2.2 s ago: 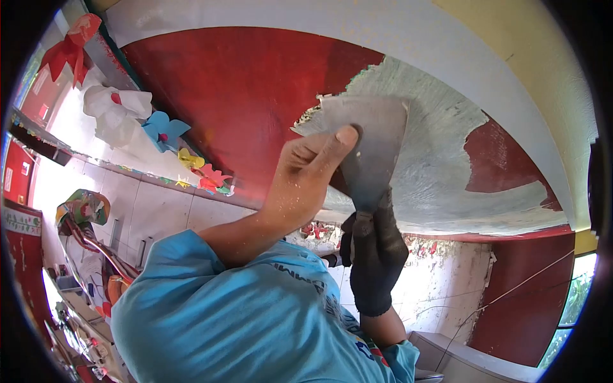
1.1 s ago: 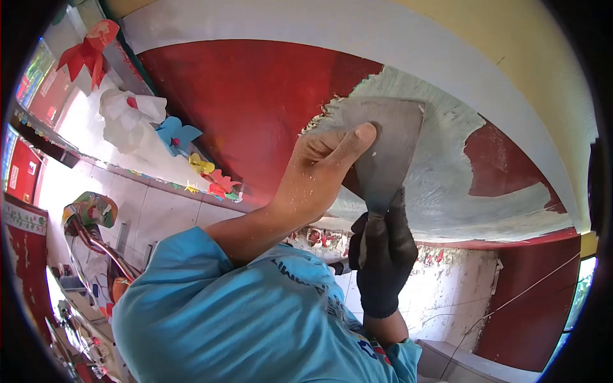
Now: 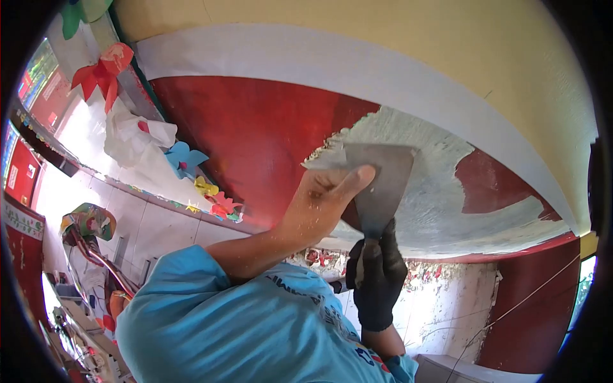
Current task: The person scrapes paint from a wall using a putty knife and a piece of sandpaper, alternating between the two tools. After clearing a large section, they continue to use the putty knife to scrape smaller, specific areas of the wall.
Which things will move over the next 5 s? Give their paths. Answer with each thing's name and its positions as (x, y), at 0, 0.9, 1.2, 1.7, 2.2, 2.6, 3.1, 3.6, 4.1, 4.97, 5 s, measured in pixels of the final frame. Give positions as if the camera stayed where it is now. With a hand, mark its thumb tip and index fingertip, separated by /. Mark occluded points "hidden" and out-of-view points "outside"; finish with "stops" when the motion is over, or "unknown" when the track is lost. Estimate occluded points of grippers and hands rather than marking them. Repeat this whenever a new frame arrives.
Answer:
metal putty knife: (377, 206) (367, 202) (366, 200) (361, 209) (364, 200) (364, 214) (358, 210) (361, 208) (358, 209) (370, 197) (368, 198)
reddish-brown piece of sandpaper: (351, 215) (339, 208) (339, 206) (336, 217) (338, 206) (339, 220) (334, 215) (334, 213) (333, 215) (342, 203) (340, 204)
left hand: (370, 165)/(366, 200) (355, 161)/(358, 192) (356, 160)/(354, 193) (351, 169)/(351, 194) (347, 161)/(355, 183) (348, 176)/(340, 210) (342, 168)/(350, 196) (343, 170)/(344, 206) (340, 174)/(345, 200) (351, 157)/(357, 187) (352, 158)/(358, 188)
right hand: (373, 244)/(382, 214) (364, 240)/(373, 210) (362, 241)/(370, 208) (355, 247)/(365, 216) (359, 242)/(375, 208) (357, 252)/(369, 220) (355, 248)/(368, 218) (357, 247)/(370, 217) (354, 246)/(367, 216) (365, 235)/(367, 207) (363, 235)/(365, 208)

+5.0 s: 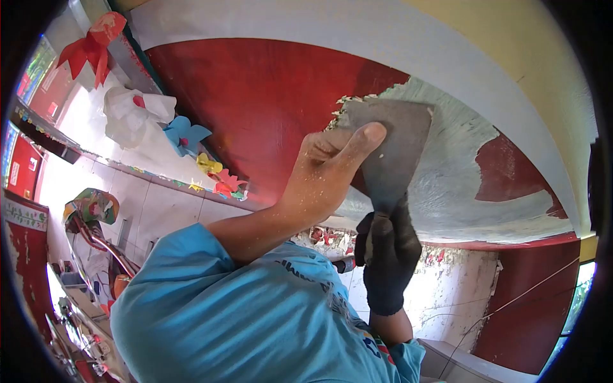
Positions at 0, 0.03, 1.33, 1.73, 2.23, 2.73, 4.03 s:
metal putty knife: (388, 177) (386, 179) (387, 179) (393, 176) (386, 176) (457, 174) (381, 162)
reddish-brown piece of sandpaper: (359, 183) (357, 184) (361, 196) (366, 189) (360, 187) (376, 191) (346, 222)
left hand: (371, 133)/(375, 165) (372, 134)/(377, 167) (375, 152)/(373, 179) (383, 139)/(375, 172) (371, 142)/(379, 166) (375, 146)/(389, 181) (352, 192)/(361, 209)
right hand: (380, 218)/(382, 188) (378, 218)/(380, 189) (381, 221)/(383, 189) (388, 215)/(391, 181) (382, 214)/(377, 188) (428, 218)/(423, 204) (396, 215)/(395, 193)

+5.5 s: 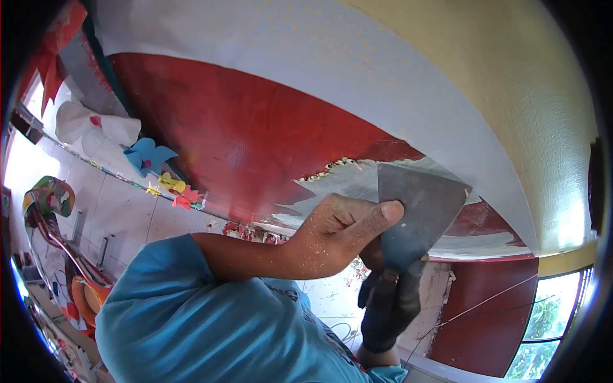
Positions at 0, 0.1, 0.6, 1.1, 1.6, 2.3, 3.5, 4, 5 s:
metal putty knife: (407, 237) (409, 239) (410, 237) (404, 224) (403, 231) (395, 233) (378, 240) (295, 207) (342, 249)
reddish-brown piece of sandpaper: (372, 255) (375, 256) (378, 253) (371, 245) (366, 249) (362, 253) (340, 258) (311, 274) (281, 288)
left hand: (398, 208)/(389, 255) (397, 215)/(391, 255) (398, 210)/(397, 245) (380, 181)/(399, 217) (386, 203)/(386, 241) (376, 203)/(383, 236) (349, 214)/(354, 252) (292, 217)/(326, 225) (297, 278)/(293, 278)
right hand: (393, 277)/(399, 259) (390, 274)/(389, 261) (392, 275)/(409, 246) (391, 269)/(413, 232) (391, 264)/(401, 241) (384, 271)/(408, 239) (372, 278)/(381, 252) (323, 256)/(319, 227) (351, 279)/(358, 255)

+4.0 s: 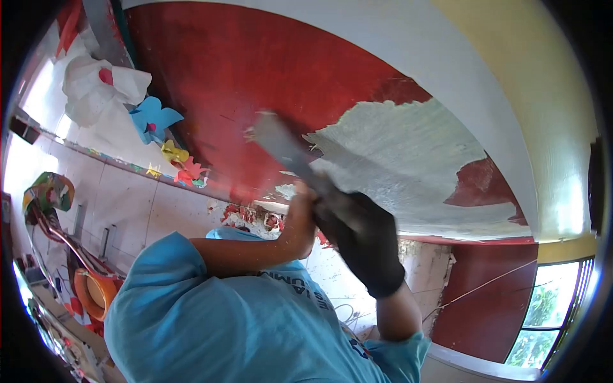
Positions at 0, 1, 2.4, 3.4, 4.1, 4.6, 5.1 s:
metal putty knife: (302, 165) (349, 213) (356, 203) (346, 226) (381, 193) (374, 190) (377, 200)
reddish-brown piece of sandpaper: (317, 239) (286, 262) (237, 286) hidden (331, 244) (337, 229) (339, 231)
left hand: (297, 182)/(331, 191) (302, 250)/(297, 251) (236, 270)/(239, 274) (342, 332)/(350, 283) (339, 249)/(336, 228) (333, 170)/(358, 192) (337, 171)/(365, 190)
right hand: (331, 215)/(326, 184) (358, 245)/(365, 219) (368, 237)/(373, 202) (362, 250)/(360, 227) (394, 239)/(393, 205) (384, 236)/(389, 204) (377, 247)/(382, 228)

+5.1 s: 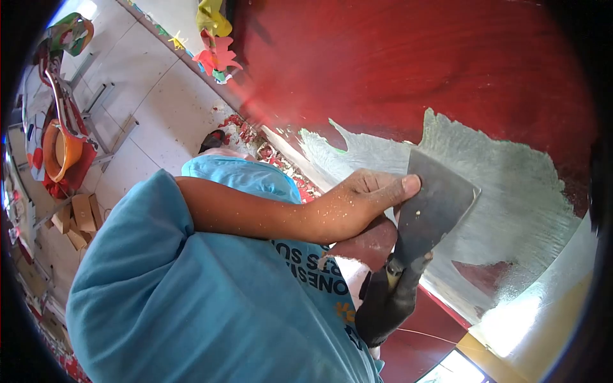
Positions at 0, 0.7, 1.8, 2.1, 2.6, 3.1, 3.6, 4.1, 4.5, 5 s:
metal putty knife: (420, 230) (414, 218) (392, 164) (386, 207) (413, 227) (416, 219) (414, 217) (412, 209) (416, 218) (412, 201)
reddish-brown piece of sandpaper: (369, 244) (362, 233) (350, 189) (339, 190) (358, 237) (368, 228) (366, 227) (369, 222) (371, 233) (368, 219)
left hand: (416, 177)/(423, 216) (403, 167)/(403, 211) (366, 91)/(399, 137) (351, 99)/(373, 144) (414, 174)/(409, 210) (403, 160)/(409, 193) (402, 160)/(404, 189) (400, 153)/(408, 182) (403, 154)/(407, 186) (409, 150)/(407, 186)
right hand: (377, 268)/(395, 253) (371, 264)/(381, 246) (362, 223)/(374, 185) (359, 251)/(356, 233) (382, 264)/(379, 244) (383, 257)/(380, 235) (384, 259)/(383, 233) (376, 256)/(367, 243) (382, 259)/(374, 237) (381, 248)/(385, 210)

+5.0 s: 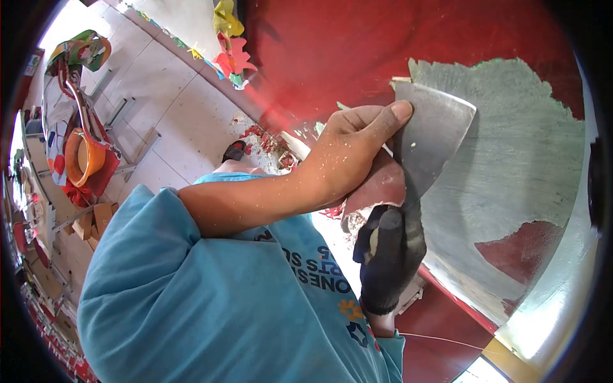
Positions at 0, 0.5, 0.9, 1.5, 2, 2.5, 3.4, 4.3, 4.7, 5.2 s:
metal putty knife: (420, 163) (422, 167) (395, 175) (402, 187) (440, 230) (431, 214) (442, 195) (455, 199) (447, 195) (465, 206)
reddish-brown piece of sandpaper: (378, 186) (378, 187) (352, 169) (342, 209) (380, 226) (478, 184) (464, 153) stops
left hand: (405, 107)/(412, 147) (401, 105)/(408, 135) (374, 100)/(377, 124) (369, 160)/(357, 169) (382, 225)/(400, 181) (467, 180)/(504, 194) (430, 178)/(421, 173) (448, 172)/(438, 206) (441, 164)/(424, 209) (456, 173)/(432, 213)
right hand: (396, 218)/(397, 181) (395, 214)/(397, 178) (391, 216)/(379, 200) (335, 237)/(374, 206) (411, 262)/(399, 238) (409, 236)/(439, 228) (427, 211)/(441, 205) (437, 218)/(468, 200) (433, 217)/(465, 197) (448, 218)/(482, 204)

